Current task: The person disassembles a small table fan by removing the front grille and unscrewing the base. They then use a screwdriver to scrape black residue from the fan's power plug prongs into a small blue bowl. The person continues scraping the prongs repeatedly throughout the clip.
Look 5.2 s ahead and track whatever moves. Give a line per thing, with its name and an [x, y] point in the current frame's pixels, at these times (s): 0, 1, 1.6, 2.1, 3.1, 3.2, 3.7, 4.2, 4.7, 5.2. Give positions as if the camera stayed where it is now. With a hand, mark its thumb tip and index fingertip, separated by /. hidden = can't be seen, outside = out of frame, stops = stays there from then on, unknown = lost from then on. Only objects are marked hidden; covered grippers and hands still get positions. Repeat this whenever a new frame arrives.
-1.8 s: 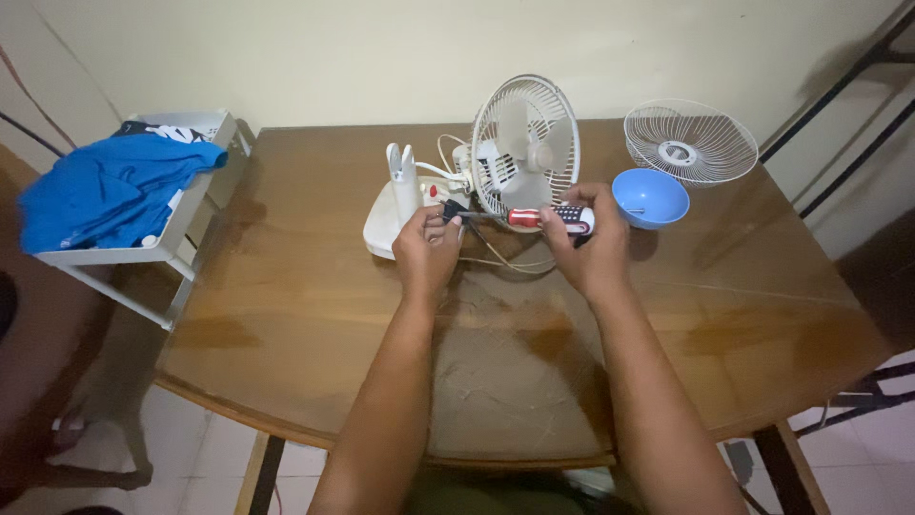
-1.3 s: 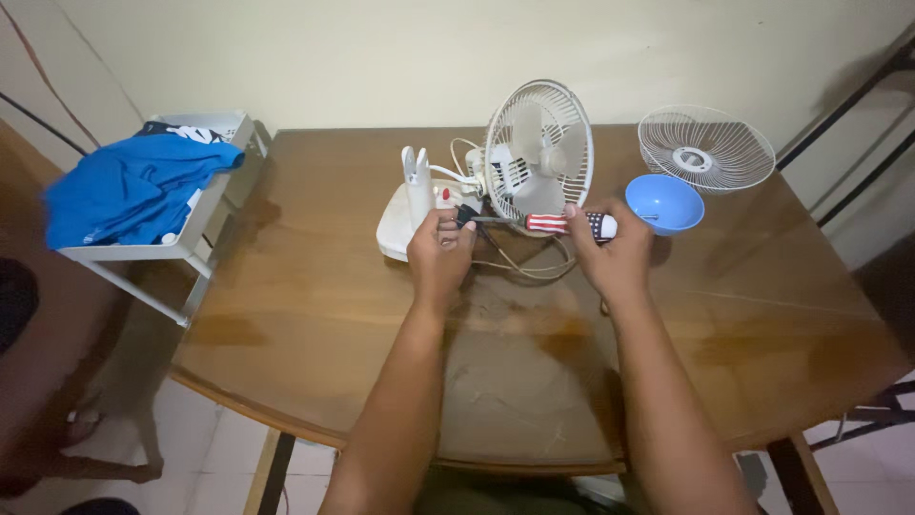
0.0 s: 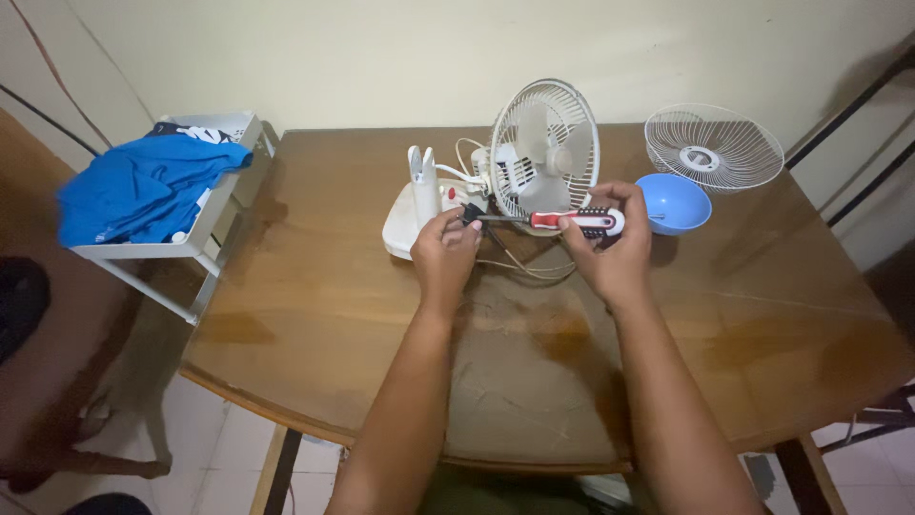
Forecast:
right hand: [565, 220]/[596, 196] [570, 224]/[595, 207] [570, 223]/[598, 198] [570, 223]/[596, 201] [563, 226]/[589, 205] [559, 231]/[590, 202] [561, 227]/[591, 201] [563, 226]/[593, 205] [568, 216]/[584, 211] [570, 218]/[584, 213]

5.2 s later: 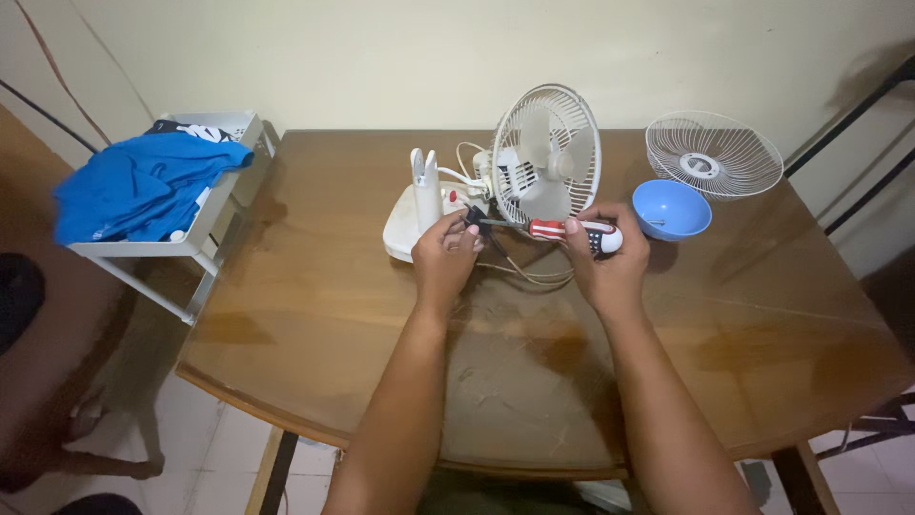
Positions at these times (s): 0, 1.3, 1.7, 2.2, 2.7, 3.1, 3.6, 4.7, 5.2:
stars-and-stripes screwdriver: [550, 230] [708, 209] [767, 166] [747, 145] [745, 134] [758, 132] [752, 140] [749, 129] [755, 130]
black plug casing half: [476, 216] [618, 201] [677, 197] [674, 216] stops
black plug casing half: [472, 216] [613, 200] [673, 198] [671, 218] stops
beige power cord with metal prongs: [515, 266] [596, 257] [614, 254] [604, 269] [608, 268] [617, 265] stops
left hand: [474, 228]/[468, 211] [610, 194]/[613, 180] [671, 190]/[674, 183] [670, 207]/[665, 208] [667, 210]/[665, 211] [677, 208]/[674, 207] [675, 211]/[672, 210] [671, 207]/[670, 209] [670, 206]/[671, 208]
right hand: [571, 221]/[585, 216] [734, 186]/[767, 193] [767, 143]/[813, 143] [745, 127]/[788, 106] [751, 119]/[776, 79] [775, 110]/[798, 70] [763, 115]/[792, 78] [752, 112]/[777, 78] [765, 105]/[782, 74]

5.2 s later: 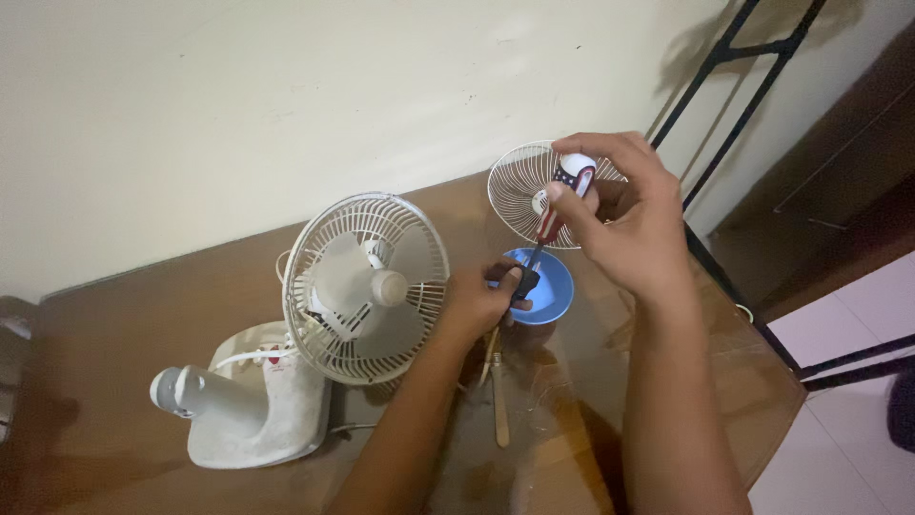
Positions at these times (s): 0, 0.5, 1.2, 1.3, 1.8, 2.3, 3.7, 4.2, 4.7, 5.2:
stars-and-stripes screwdriver: [553, 219] [549, 221] [556, 217] [556, 219] [561, 225] [564, 216] [590, 218] [559, 235] [566, 231] [571, 232]
black plug casing half: [526, 280] [527, 282] [529, 283] [528, 282] [529, 284] [529, 280] [518, 256] [502, 239] [522, 232] [525, 240]
black plug casing half: [523, 283] [526, 285] [526, 285] [526, 285] [526, 287] [526, 283] [513, 257] [496, 240] [517, 233] [518, 241]
beige power cord with metal prongs: [489, 355] [490, 355] [491, 357] [491, 356] [494, 358] [493, 357] [487, 360] [495, 338] [507, 335] [511, 335]
left hand: [516, 273]/[520, 269] [517, 274]/[520, 273] [519, 274]/[523, 270] [519, 274]/[523, 271] [520, 273]/[522, 269] [520, 271]/[521, 266] [509, 267]/[509, 255] [508, 249]/[498, 246] [516, 254]/[516, 220] [519, 261]/[517, 230]
right hand: [553, 187]/[558, 148] [543, 199]/[554, 160] [557, 194]/[562, 144] [562, 197]/[559, 151] [554, 185]/[564, 154] [575, 181]/[583, 143] [600, 157]/[603, 140] [509, 254]/[529, 251] [514, 248]/[513, 236] [521, 254]/[519, 238]

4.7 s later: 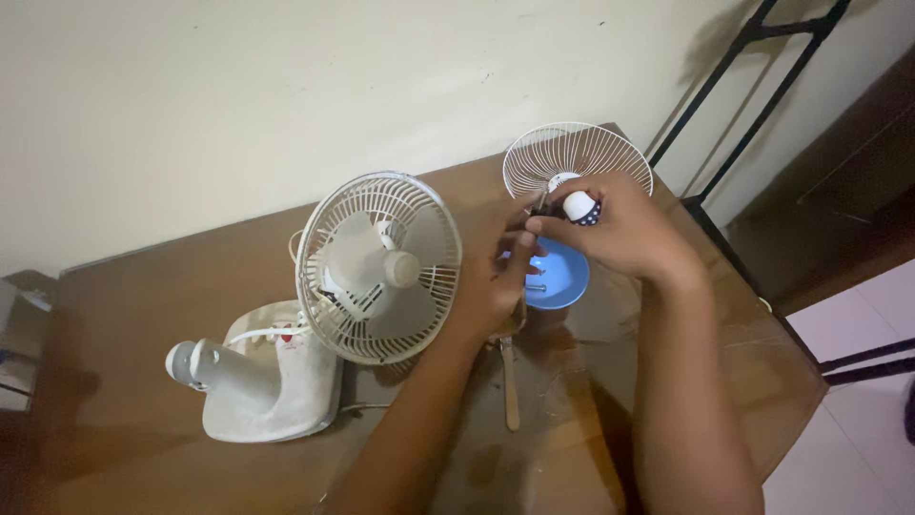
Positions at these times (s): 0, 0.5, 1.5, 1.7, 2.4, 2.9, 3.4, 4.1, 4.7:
stars-and-stripes screwdriver: [586, 212] [592, 213] [588, 215] [577, 227] [564, 231] [582, 214] [591, 216] [593, 217] [571, 250]
black plug casing half: [540, 212] [543, 220] [548, 244] [550, 256] [538, 277] stops
black plug casing half: [535, 213] [535, 222] [515, 223] [515, 224] [514, 228] [523, 230] [529, 231] [544, 223] [541, 256]
beige power cord with metal prongs: [522, 318] [525, 317] [522, 319] [516, 318] [516, 320] [507, 326] stops
left hand: [533, 235]/[534, 201] [536, 243]/[535, 210] [518, 239]/[514, 211] [509, 235]/[516, 211] [508, 238]/[515, 214] [512, 235]/[515, 228] [516, 238]/[518, 248] [517, 231]/[521, 232] [521, 239]/[528, 245]
right hand: [532, 228]/[530, 216] [539, 235]/[537, 219] [546, 241]/[556, 235] [539, 252]/[553, 234] [534, 251]/[534, 237] [544, 237]/[544, 226] [547, 240]/[548, 229] [551, 249]/[544, 212] [549, 289]/[548, 254]

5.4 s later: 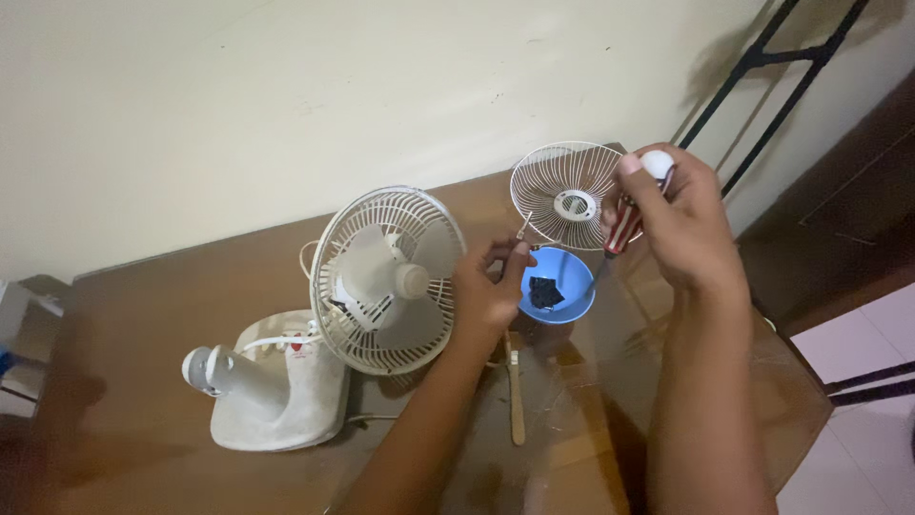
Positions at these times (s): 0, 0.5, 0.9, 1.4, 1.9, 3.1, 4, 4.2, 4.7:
stars-and-stripes screwdriver: [626, 225] [611, 214] [602, 189] [598, 234] [599, 249] [595, 245] [594, 251] [594, 253] [599, 259]
beige power cord with metal prongs: [508, 343] [515, 336] [506, 337] [499, 329] [497, 329] [484, 326] [499, 327] [502, 329] [503, 335]
left hand: [523, 246]/[523, 244] [512, 245]/[517, 235] [515, 237]/[505, 226] [502, 234]/[509, 242] [493, 233]/[498, 230] [486, 232]/[484, 243] [496, 232]/[494, 242] [497, 230]/[495, 239] [502, 240]/[499, 250]
right hand: [622, 156]/[614, 178] [639, 164]/[642, 179] [628, 201]/[632, 186] [593, 245]/[588, 236] [600, 260]/[594, 256] [588, 260]/[576, 243] [588, 270]/[581, 249] [584, 268]/[586, 260] [585, 274]/[590, 244]

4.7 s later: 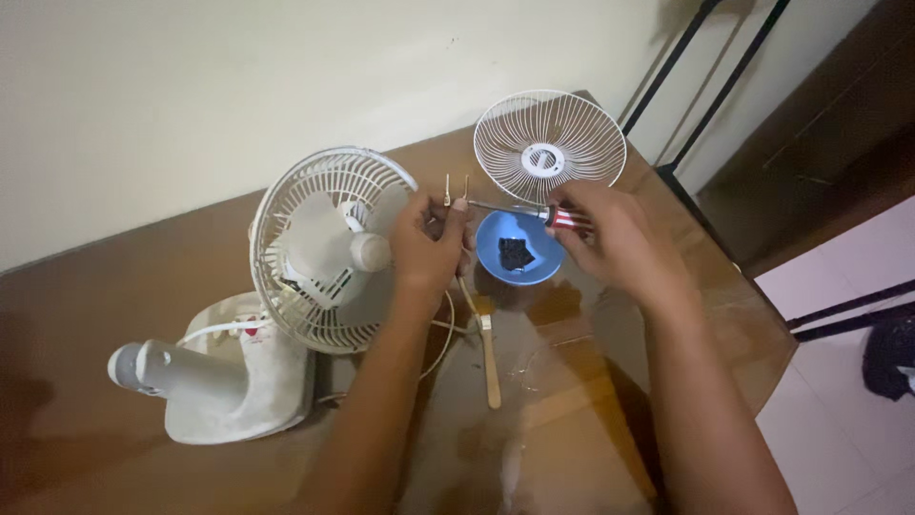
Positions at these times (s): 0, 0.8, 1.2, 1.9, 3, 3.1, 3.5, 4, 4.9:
stars-and-stripes screwdriver: [563, 217] [562, 235] [567, 236] [561, 237] [570, 237] [568, 236] [572, 231] [566, 235] [561, 241]
left hand: [463, 203]/[461, 214] [468, 217]/[467, 230] [473, 219]/[472, 229] [474, 220]/[474, 220] [481, 223]/[474, 223] [479, 222]/[473, 223] [482, 224]/[476, 226] [478, 224]/[471, 224] [473, 222]/[460, 211]
right hand: [550, 234]/[553, 202] [557, 251]/[561, 225] [564, 251]/[574, 231] [557, 251]/[563, 227] [563, 251]/[560, 219] [565, 251]/[556, 216] [571, 248]/[577, 215] [568, 250]/[561, 217] [559, 258]/[556, 233]

